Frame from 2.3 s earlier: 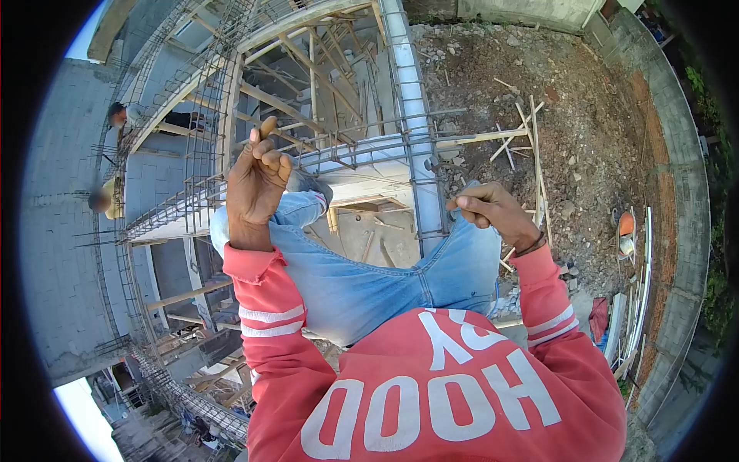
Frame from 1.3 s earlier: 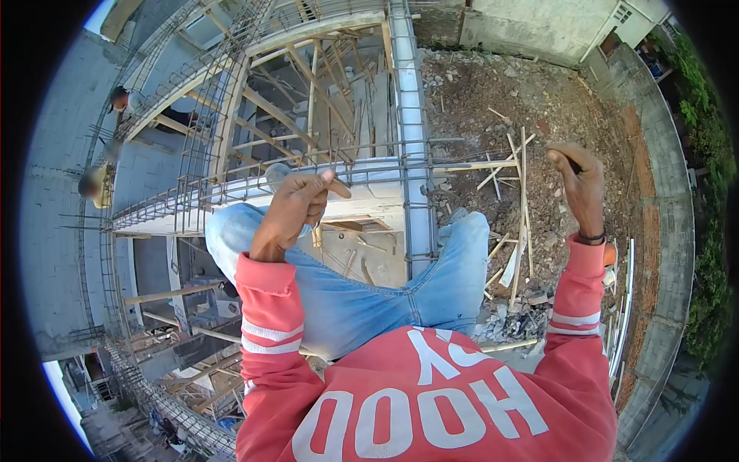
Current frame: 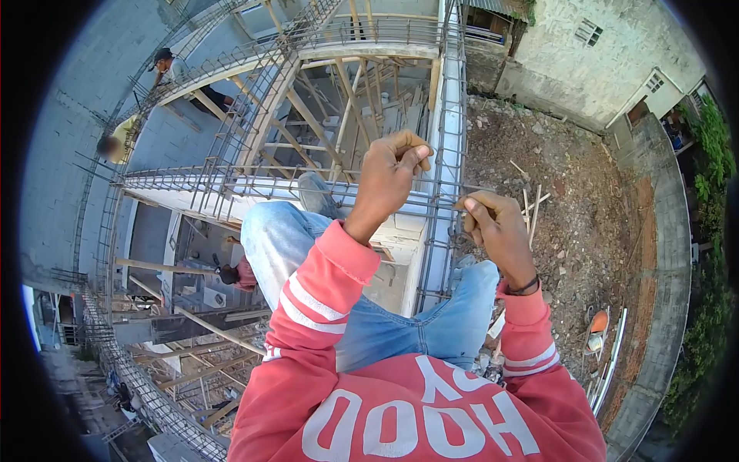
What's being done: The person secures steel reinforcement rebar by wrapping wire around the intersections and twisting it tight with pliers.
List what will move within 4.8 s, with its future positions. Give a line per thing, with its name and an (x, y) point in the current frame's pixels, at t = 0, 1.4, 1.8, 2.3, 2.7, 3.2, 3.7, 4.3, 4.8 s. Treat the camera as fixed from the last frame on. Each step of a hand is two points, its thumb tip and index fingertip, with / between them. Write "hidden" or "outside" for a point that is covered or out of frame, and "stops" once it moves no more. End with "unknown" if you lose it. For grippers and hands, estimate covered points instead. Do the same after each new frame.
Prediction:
thin steel tie wire: (446, 182) (479, 299) (484, 309) (496, 342) (503, 364) (447, 251) (383, 179) (374, 171) (382, 176)
left hand: (424, 148)/(429, 156) (456, 306)/(455, 299) (470, 300)/(470, 291) (476, 328)/(475, 327) (490, 338)/(490, 335) (430, 241)/(433, 240) (362, 160)/(357, 155) (369, 160)/(367, 159) (375, 164)/(375, 161)
right hand: (469, 202)/(461, 213) (516, 312)/(511, 314) (511, 333)/(507, 333) (509, 369)/(508, 363) (497, 400)/(490, 401) (456, 262)/(452, 262) (413, 191)/(414, 192) (383, 179)/(383, 178) (391, 183)/(393, 181)

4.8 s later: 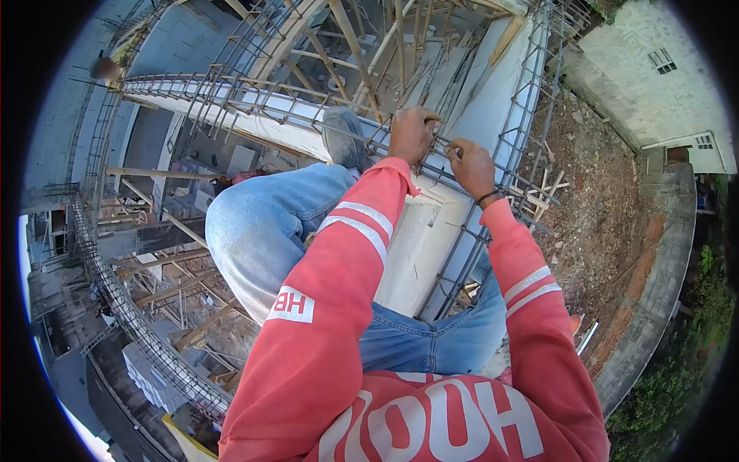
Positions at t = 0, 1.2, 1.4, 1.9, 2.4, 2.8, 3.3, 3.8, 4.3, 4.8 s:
long-handled steel pliers: (506, 239) (506, 239) (506, 239) (506, 239) (506, 239) (506, 239) (506, 239) (506, 239) (519, 237) (568, 204)
thin steel tie wire: (441, 141) (450, 165) (486, 175) (438, 133) (432, 117) (441, 123) (443, 129) (445, 135) (445, 131) (436, 134)
left hand: (439, 123)/(439, 119) (436, 120)/(435, 116) (433, 118)/(433, 115) (436, 118)/(435, 115) (441, 129)/(432, 108) (447, 122)/(427, 103) (445, 132)/(438, 126) (450, 130)/(444, 125) (445, 122)/(435, 124) (436, 142)/(430, 121)
right hand: (449, 153)/(451, 150) (478, 201)/(482, 203) (558, 218)/(561, 218) (440, 151)/(453, 140) (443, 110)/(441, 110) (450, 125)/(449, 124) (437, 118)/(438, 115) (493, 254)/(517, 232) (513, 231)/(524, 230) (573, 178)/(551, 175)

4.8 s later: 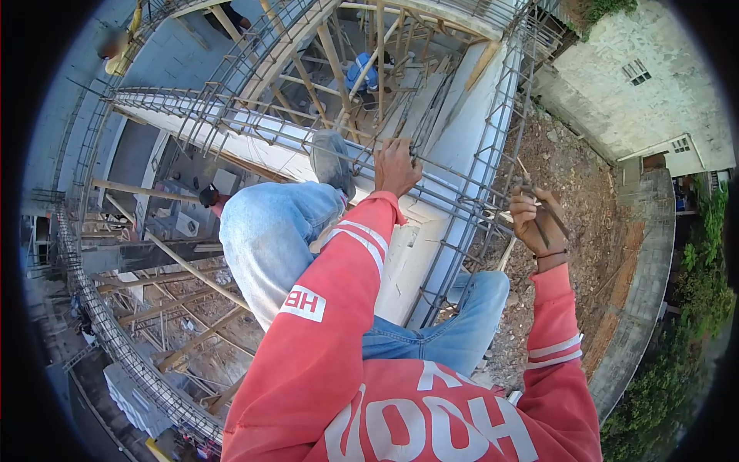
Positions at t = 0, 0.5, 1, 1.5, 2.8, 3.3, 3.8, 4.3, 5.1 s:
long-handled steel pliers: (539, 209) (461, 141) (441, 135) (438, 139) (438, 161) (432, 132) (445, 144) (441, 145) (438, 143)
thin steel tie wire: (417, 154) (415, 147) (412, 145) (413, 145) (412, 151) (413, 149) (426, 141) (426, 139) (415, 150)
right hand: (542, 185)/(522, 184) (479, 142)/(465, 129) (460, 136)/(450, 126) (464, 139)/(451, 127) (458, 187)/(461, 178) (472, 118)/(455, 107) (490, 140)/(476, 130) (479, 138)/(475, 128) (476, 143)/(478, 143)

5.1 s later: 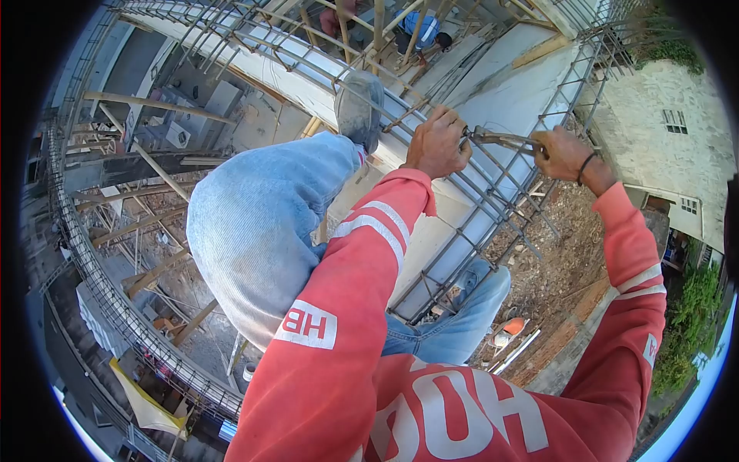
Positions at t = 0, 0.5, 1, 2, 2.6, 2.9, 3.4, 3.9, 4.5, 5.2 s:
long-handled steel pliers: (506, 140) (508, 134) (505, 131) (513, 136) (530, 148) (552, 133) (541, 288) (531, 172) (517, 136) (505, 143)
thin steel tie wire: (471, 132) (470, 131) (468, 131) (473, 128) (498, 109) (512, 99) (537, 112) (482, 81) (496, 101) hidden
left hand: (464, 142)/(462, 128) (465, 141)/(460, 132) (465, 140)/(462, 129) (463, 141)/(461, 130) (509, 149)/(508, 136) (478, 84)/(473, 89) (529, 122)/(515, 115) outside outside/(561, 12) outside/(598, 25)
right hand: (541, 153)/(542, 152) (554, 142)/(546, 122) (556, 131)/(551, 125) (566, 146)/(554, 124) (561, 164)/(556, 154) (591, 169)/(591, 148) (541, 329)/(547, 310) (572, 197)/(574, 182) (566, 155)/(562, 134) (561, 170)/(551, 147)

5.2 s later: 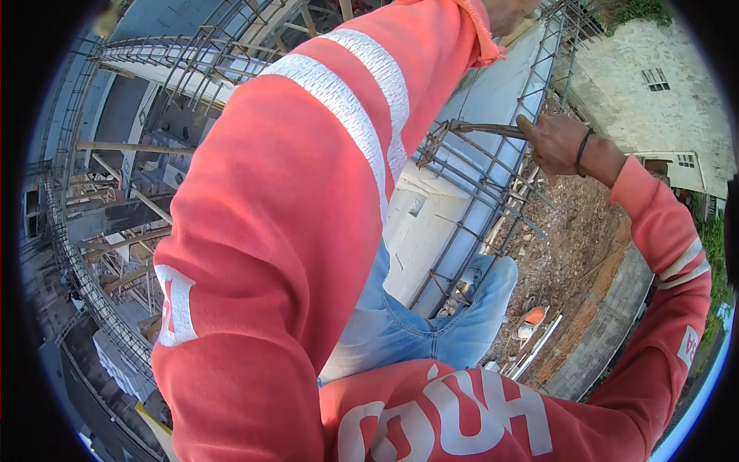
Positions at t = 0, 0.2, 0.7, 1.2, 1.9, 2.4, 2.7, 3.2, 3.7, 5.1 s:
long-handled steel pliers: (485, 128) (493, 133) (495, 119) (499, 120) (494, 109) (499, 117) (502, 124) (495, 122) (574, 163) (451, 320)
thin steel tie wire: hidden hidden hidden hidden hidden hidden hidden (464, 73) (584, 81) (485, 307)
left hand: outside outside/(574, 9) outside/(582, 16) (606, 14)/(584, 39) outside outside/(572, 8) outside/(579, 14) outside/(474, 2) (634, 70)/(593, 31) (517, 316)/(468, 328)
right hand: (543, 143)/(529, 123) (532, 161)/(529, 147) (538, 121)/(528, 96) (531, 145)/(544, 138) (525, 100)/(512, 74) (544, 144)/(548, 135) (541, 155)/(536, 130) (532, 135)/(536, 139) (566, 232)/(558, 209) (467, 305)/(454, 280)

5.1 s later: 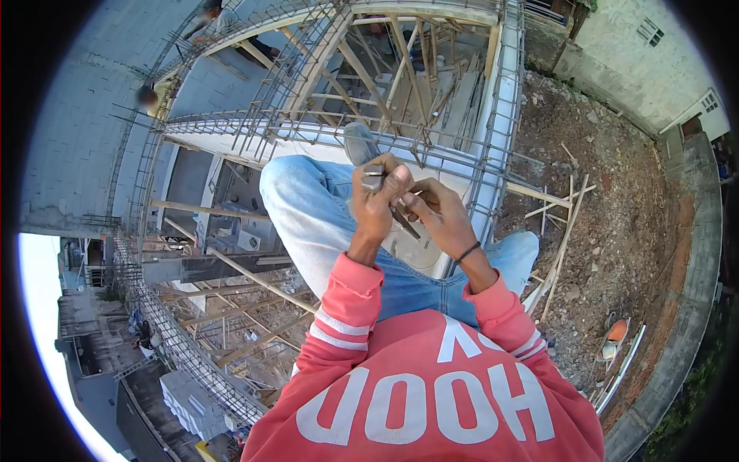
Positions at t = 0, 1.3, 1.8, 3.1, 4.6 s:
long-handled steel pliers: (390, 204) (417, 197) (466, 203) (471, 237) (471, 237)
thin steel tie wire: (412, 192) (515, 193) (574, 228) (484, 204) (514, 208)
left hand: (404, 167)/(385, 190) (408, 151)/(416, 170) (474, 181)/(474, 186) (464, 172)/(474, 172) (503, 192)/(506, 185)
right hand: (405, 198)/(409, 196) (613, 202)/(604, 197) (666, 293)/(662, 283) (494, 221)/(483, 224) (526, 214)/(521, 212)

